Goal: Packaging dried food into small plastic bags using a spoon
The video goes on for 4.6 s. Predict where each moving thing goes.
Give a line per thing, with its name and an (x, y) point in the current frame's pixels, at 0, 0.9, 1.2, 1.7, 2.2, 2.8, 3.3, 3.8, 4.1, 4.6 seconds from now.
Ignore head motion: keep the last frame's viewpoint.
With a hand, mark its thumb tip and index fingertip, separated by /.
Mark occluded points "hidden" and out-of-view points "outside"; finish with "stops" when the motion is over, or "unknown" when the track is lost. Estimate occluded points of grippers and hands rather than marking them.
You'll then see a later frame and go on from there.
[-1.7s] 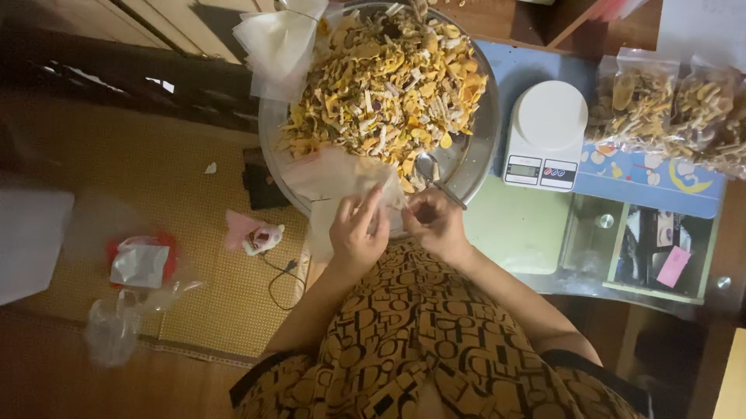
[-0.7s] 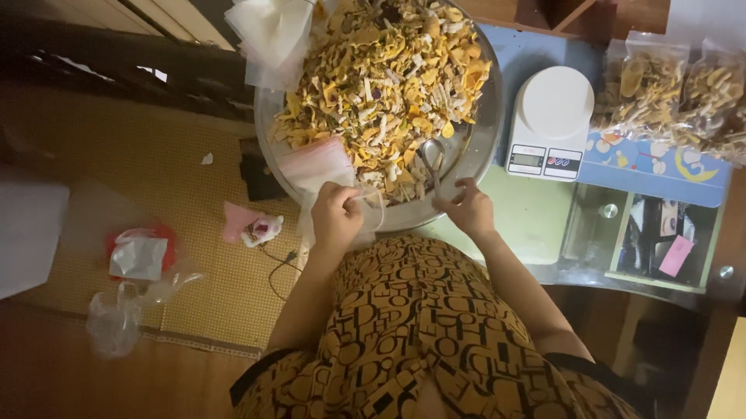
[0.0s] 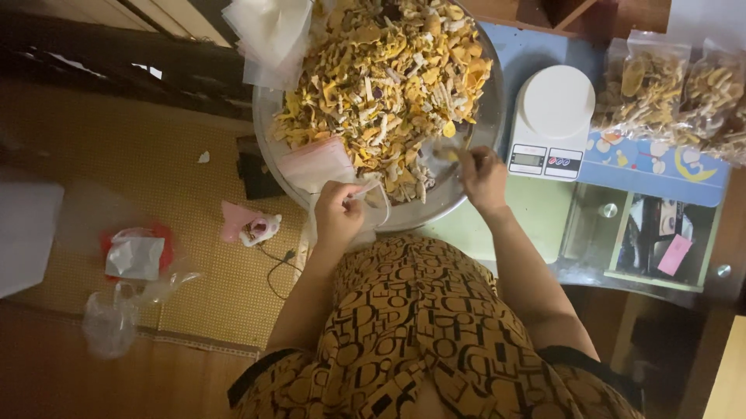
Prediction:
small clear zip bag: (372, 209) (374, 204) (381, 199) (390, 200) (387, 194) (388, 196) (397, 195) (403, 199) (392, 202) (388, 202)
metal spoon: (455, 155) (429, 172) (435, 167) (402, 192) (465, 104) (467, 138) (421, 184) (447, 171) (463, 162) (473, 133)
left hand: (355, 202)/(364, 191) (356, 201)/(364, 188) (366, 195)/(371, 184) (379, 189)/(378, 179) (371, 193)/(373, 183) (374, 193)/(371, 184) (382, 189)/(382, 178) (395, 197)/(397, 180) (374, 194)/(374, 178) (371, 193)/(373, 186)
right hand: (452, 151)/(457, 159) (452, 152)/(445, 153) (464, 152)/(455, 150) (417, 210)/(411, 209) (468, 120)/(468, 101) (477, 139)/(470, 136) (446, 188)/(440, 202) (409, 221)/(406, 216) (487, 175)/(481, 169) (481, 140)/(477, 137)

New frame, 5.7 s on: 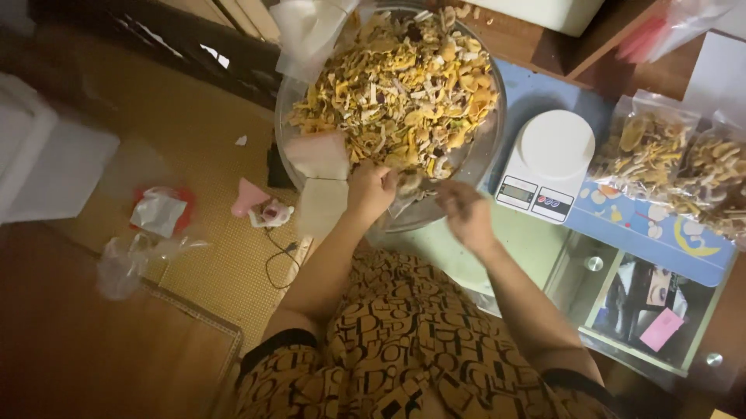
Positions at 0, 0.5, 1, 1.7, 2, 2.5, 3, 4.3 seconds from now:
small clear zip bag: (402, 196) (372, 202) (373, 196) (393, 192) (395, 191) (378, 200) (378, 198) (384, 197)
metal spoon: (429, 185) (476, 169) (438, 172) (426, 180) (401, 192) (478, 151) (446, 160) (474, 166)
left hand: (394, 175)/(393, 177) (351, 180)/(354, 174) (363, 177)/(367, 169) (385, 175)/(386, 172) (384, 177)/(382, 182) (366, 186)/(368, 181) stops
right hand: (446, 192)/(436, 185) (479, 180)/(482, 173) (450, 168)/(450, 162) (445, 184)/(438, 178) (405, 206)/(400, 198) (483, 162)/(481, 157) (467, 157)/(459, 153) (479, 177)/(480, 168)

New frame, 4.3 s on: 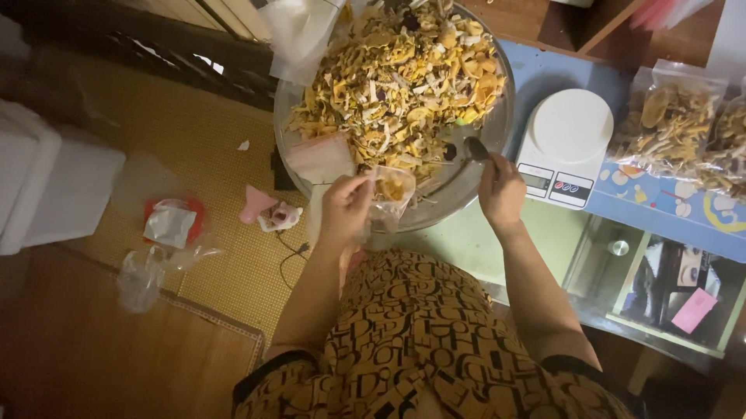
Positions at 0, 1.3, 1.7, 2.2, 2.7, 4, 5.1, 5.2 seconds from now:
small clear zip bag: (392, 196) (393, 191) (372, 196) (372, 198) (380, 195) (377, 201) (381, 198) (383, 196)
metal spoon: (483, 155) (406, 185) (485, 145) (450, 154) (442, 148) (472, 160) (449, 156) (437, 163)
left hand: (371, 184)/(372, 179) (374, 179)/(372, 180) (352, 189)/(351, 188) (349, 192)/(353, 195) (356, 188)/(361, 189) (353, 195)/(356, 196) (360, 191)/(362, 191) (362, 191)/(362, 190)
right hand: (489, 165)/(489, 156) (412, 198)/(409, 192) (491, 154)/(492, 147) (464, 151)/(456, 148) (471, 143)/(462, 141) (477, 163)/(477, 161) (475, 149)/(463, 149) (467, 153)/(452, 155)

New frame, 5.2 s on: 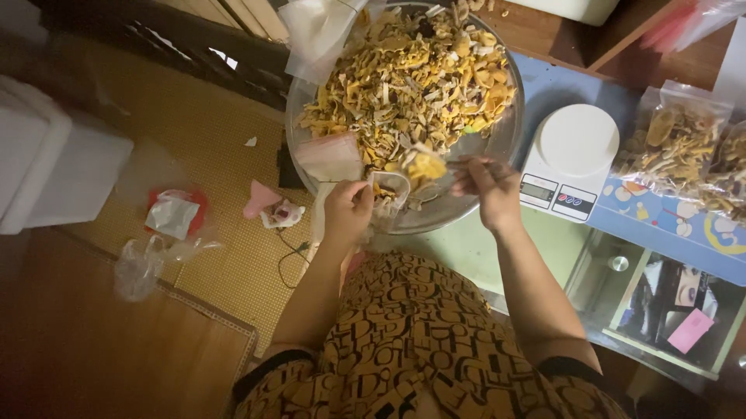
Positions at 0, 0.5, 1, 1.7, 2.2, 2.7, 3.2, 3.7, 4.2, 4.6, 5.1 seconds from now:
small clear zip bag: (388, 197) (384, 194) (393, 187) (419, 199) (580, 130) (574, 143) (574, 143) (571, 164) (446, 236) (431, 242) (434, 241)
metal spoon: (445, 166) (437, 173) (457, 177) stops
left hand: (369, 190)/(369, 189) (363, 187)/(366, 188) (372, 187)/(372, 183) (393, 192)/(392, 188) (385, 198)/(385, 197) (384, 203)/(387, 201) (386, 205)/(387, 202) (389, 203)/(391, 199) (431, 210)/(448, 200) (406, 213)/(420, 220) (414, 219)/(423, 228)
right hand: (476, 158)/(461, 160) (462, 189)/(455, 182) (486, 182)/(498, 170) (439, 210)/(439, 209) (623, 157)/(622, 171) (603, 194)/(608, 198) (603, 203)/(608, 205) (591, 176)/(596, 163) (493, 229)/(490, 225) (485, 229)/(495, 201) (462, 239)/(483, 200)

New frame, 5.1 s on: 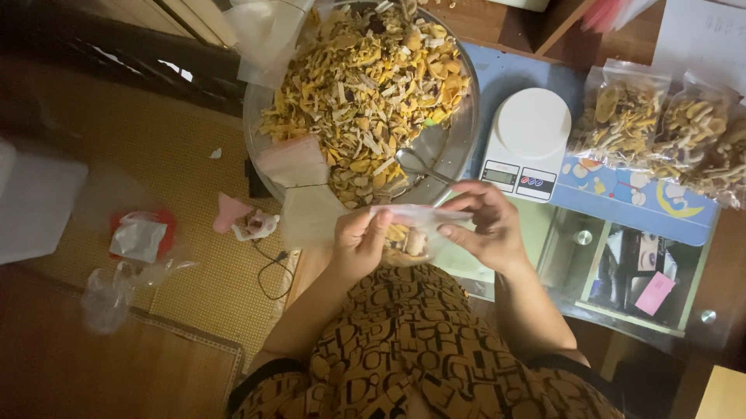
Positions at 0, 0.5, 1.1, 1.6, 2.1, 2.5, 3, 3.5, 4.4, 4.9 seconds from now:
small clear zip bag: (408, 233) (413, 237) (420, 237) (424, 238) (423, 236) (424, 238) (426, 242) (420, 237) stops
left hand: (386, 213)/(395, 221) (397, 223)/(405, 223) (407, 226)/(410, 220) (412, 228)/(416, 221) (409, 226)/(409, 220) (405, 227)/(406, 221) (415, 232)/(415, 224) (395, 220)/(401, 213) (408, 227)/(410, 216) (416, 221)/(416, 219)
right hand: (434, 229)/(450, 188) (426, 225)/(440, 195) (427, 231)/(437, 199) (428, 229)/(444, 199) (448, 221)/(447, 218) (446, 226)/(448, 221) (432, 238)/(437, 233) (439, 219)/(446, 218) (433, 225)/(441, 222) (427, 229)/(430, 224)

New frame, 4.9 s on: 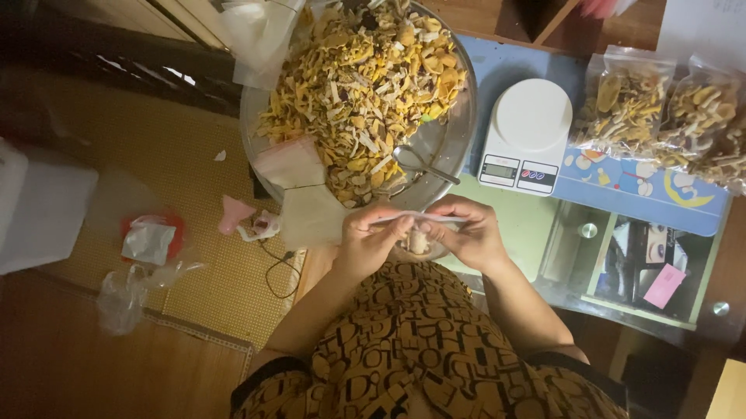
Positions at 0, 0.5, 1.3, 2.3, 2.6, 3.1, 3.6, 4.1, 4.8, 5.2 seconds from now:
small clear zip bag: (417, 237) (414, 216) (404, 211) (407, 212) (409, 218) (411, 218) (411, 213) (422, 202) (407, 195) (405, 198)
left hand: (413, 219)/(412, 217) (421, 239)/(416, 221) (419, 226)/(401, 193) (421, 223)/(399, 199) (413, 221)/(401, 199) (419, 217)/(407, 215) (416, 192)/(412, 205) (424, 225)/(417, 216) (412, 223)/(405, 206) (410, 209)/(404, 191)
right hand: (424, 227)/(427, 222) (448, 174)/(444, 187) (412, 220)/(408, 211) (412, 232)/(414, 203) (421, 216)/(430, 209) (415, 212)/(426, 208) (416, 217)/(419, 201) (431, 197)/(432, 190) (421, 237)/(427, 199) (421, 233)/(426, 204)

